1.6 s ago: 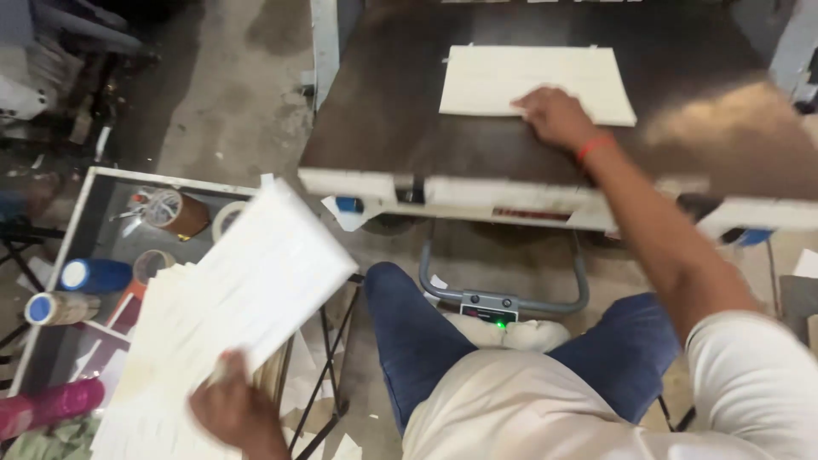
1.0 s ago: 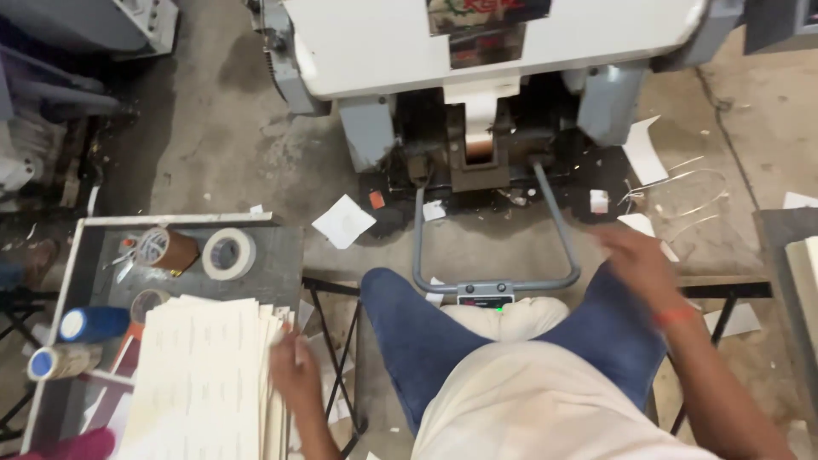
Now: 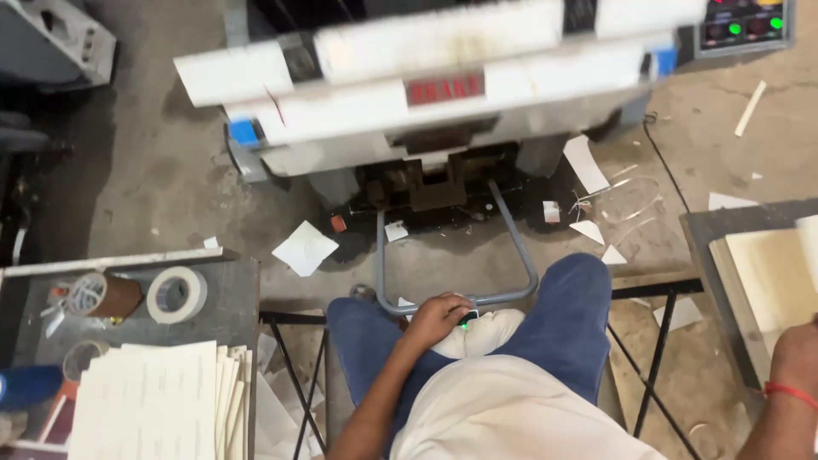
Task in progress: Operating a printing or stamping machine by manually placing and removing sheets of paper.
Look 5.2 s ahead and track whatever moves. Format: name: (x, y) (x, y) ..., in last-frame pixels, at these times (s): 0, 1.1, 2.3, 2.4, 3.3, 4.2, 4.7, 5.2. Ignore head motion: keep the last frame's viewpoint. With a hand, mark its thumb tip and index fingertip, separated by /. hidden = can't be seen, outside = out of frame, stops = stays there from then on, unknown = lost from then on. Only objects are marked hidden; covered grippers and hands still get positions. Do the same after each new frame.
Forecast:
cream printed paper sheet: hidden (151, 446) (168, 363) (168, 363) (168, 363) hidden hidden hidden
cream printed paper sheet: (809, 262) (408, 39) hidden hidden (364, 267) (154, 392) stops
cream printed paper sheet: hidden hidden (802, 309) (800, 310) (439, 131) hidden hidden (428, 54)
cream printed paper sheet: hidden hidden hidden hidden (732, 280) (732, 280) (732, 280) (773, 169)
left hand: (469, 309)/(472, 304) outside (437, 291)/(436, 284) (439, 290)/(440, 284) (318, 329)/(323, 300) (379, 301)/(378, 297) (424, 295)/(425, 293) (457, 222)/(456, 221)
right hand: (792, 314)/(791, 306) (390, 70)/(391, 57) (751, 346)/(785, 334) (752, 348)/(788, 331) (451, 170)/(428, 162) (647, 245)/(642, 246) (708, 336)/(764, 335) (719, 219)/(730, 196)

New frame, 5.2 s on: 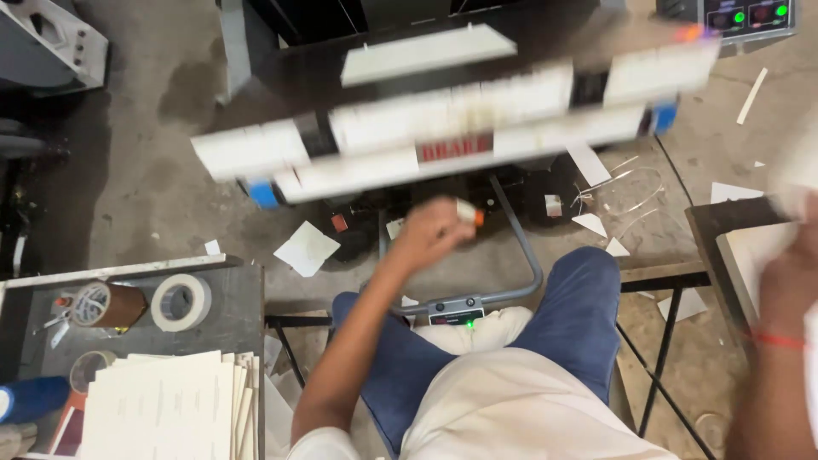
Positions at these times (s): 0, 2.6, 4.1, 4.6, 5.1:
cream printed paper sheet: (799, 166) (162, 407) stops
cream printed paper sheet: (760, 262) (807, 143) hidden hidden (424, 47)
cream printed paper sheet: hidden hidden (785, 282) (785, 282) (787, 307)
left hand: (464, 227)/(462, 225) (459, 225)/(467, 220) (390, 318)/(387, 313) (434, 296)/(433, 291) (465, 263)/(464, 260)
right hand: (736, 215)/(747, 192) (731, 215)/(737, 190) (582, 260)/(571, 248) (726, 334)/(799, 342) (759, 244)/(765, 221)

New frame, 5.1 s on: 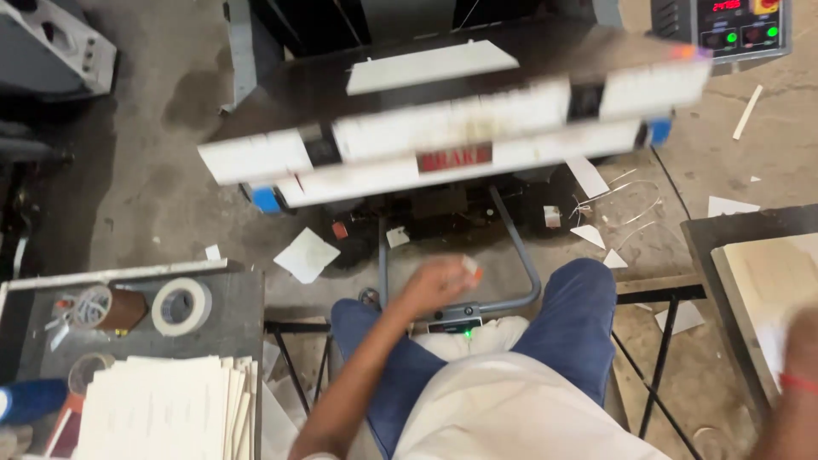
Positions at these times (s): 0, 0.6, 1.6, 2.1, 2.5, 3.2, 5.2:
cream printed paper sheet: (429, 65) (411, 264) (185, 374) (185, 374) (185, 374) (185, 374) hidden
cream printed paper sheet: (799, 332) (441, 167) hidden hidden (448, 48) (396, 264) (167, 425)
cream printed paper sheet: hidden (780, 303) (780, 303) (780, 303) (599, 227) (428, 155) (166, 408)
cream printed paper sheet: hidden hidden hidden hidden hidden (741, 280) (753, 165)
left hand: (469, 279)/(468, 277) (397, 315)/(401, 290) (410, 339)/(405, 320) (438, 292)/(442, 295) (476, 293)/(471, 293) (369, 328)/(374, 302) (446, 260)/(450, 257)
right hand: (767, 264)/(773, 240) (469, 210)/(445, 198) (576, 280)/(570, 269) (748, 364)/(812, 373) unknown

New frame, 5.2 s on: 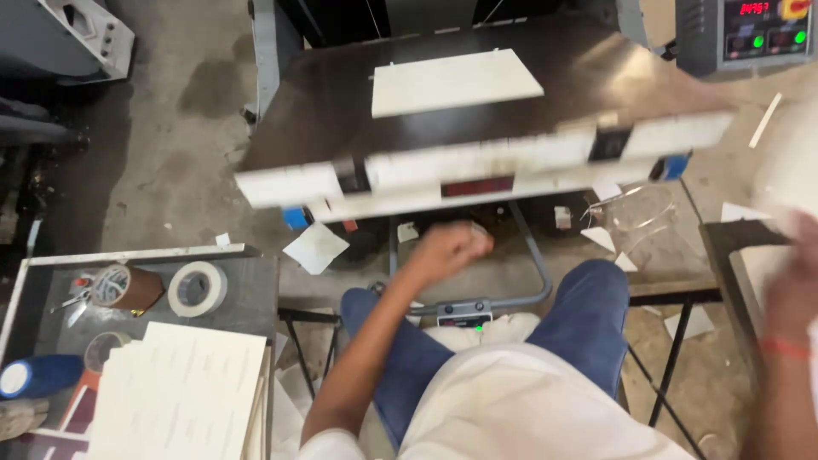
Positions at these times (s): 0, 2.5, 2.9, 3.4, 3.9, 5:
cream printed paper sheet: (795, 166) (471, 62) (463, 224) (176, 366) (261, 299) (261, 299)
cream printed paper sheet: hidden outside (476, 152) (454, 78) hidden (467, 50)
cream printed paper sheet: hidden hidden (786, 303) (786, 303) (786, 303) outside
left hand: (476, 247)/(479, 245) (480, 239)/(476, 237) (469, 265)/(461, 228) (214, 449)/(197, 427) (338, 329)/(338, 321) (488, 236)/(493, 235)
right hand: (739, 232)/(740, 202) (752, 233)/(751, 196) (492, 197)/(467, 179) (447, 105)/(447, 81) (502, 283)/(502, 280) (770, 227)/(761, 204)

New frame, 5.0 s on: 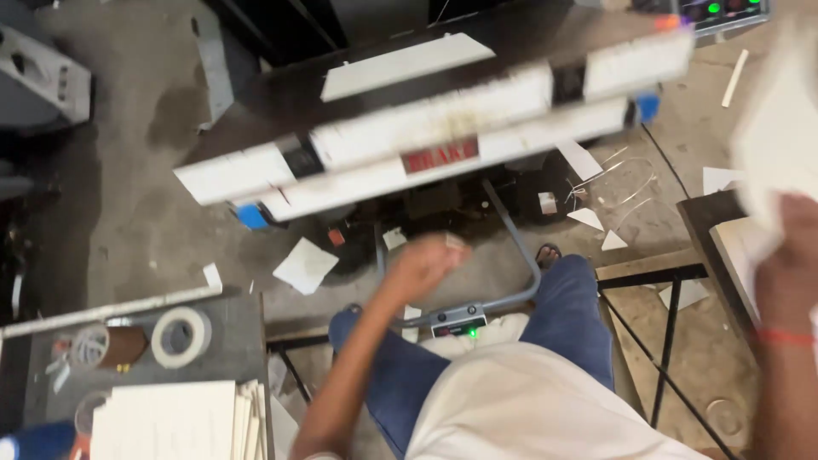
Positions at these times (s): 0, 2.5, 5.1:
cream printed paper sheet: (782, 134) (164, 454) (164, 454)
cream printed paper sheet: hidden (816, 123) (405, 53)
left hand: (456, 254)/(463, 251) (477, 237)/(484, 230) (258, 432)/outside
right hand: (743, 212)/(731, 188) (787, 217)/(785, 180) (662, 205)/(653, 186)

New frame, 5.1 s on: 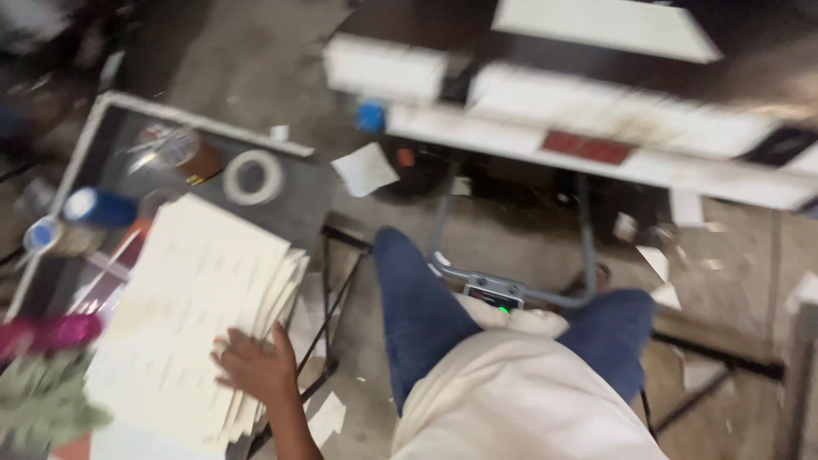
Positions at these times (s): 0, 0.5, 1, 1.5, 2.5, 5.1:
cream printed paper sheet: (601, 26) (530, 214) (193, 289) (228, 300) (228, 300) hidden
cream printed paper sheet: hidden (567, 164) (596, 39) hidden (639, 48) (639, 48)
cream printed paper sheet: hidden outside hidden hidden hidden (655, 28)
left hand: (276, 325)/(230, 330) (522, 260)/(514, 211) (221, 358)/(206, 342) (339, 317)/(333, 299) (557, 232)/(562, 232) (587, 248)/(586, 245)
right hand: (794, 324)/(796, 300) (569, 215)/(555, 189) (593, 68)/(597, 62) (590, 250)/(593, 245) unknown

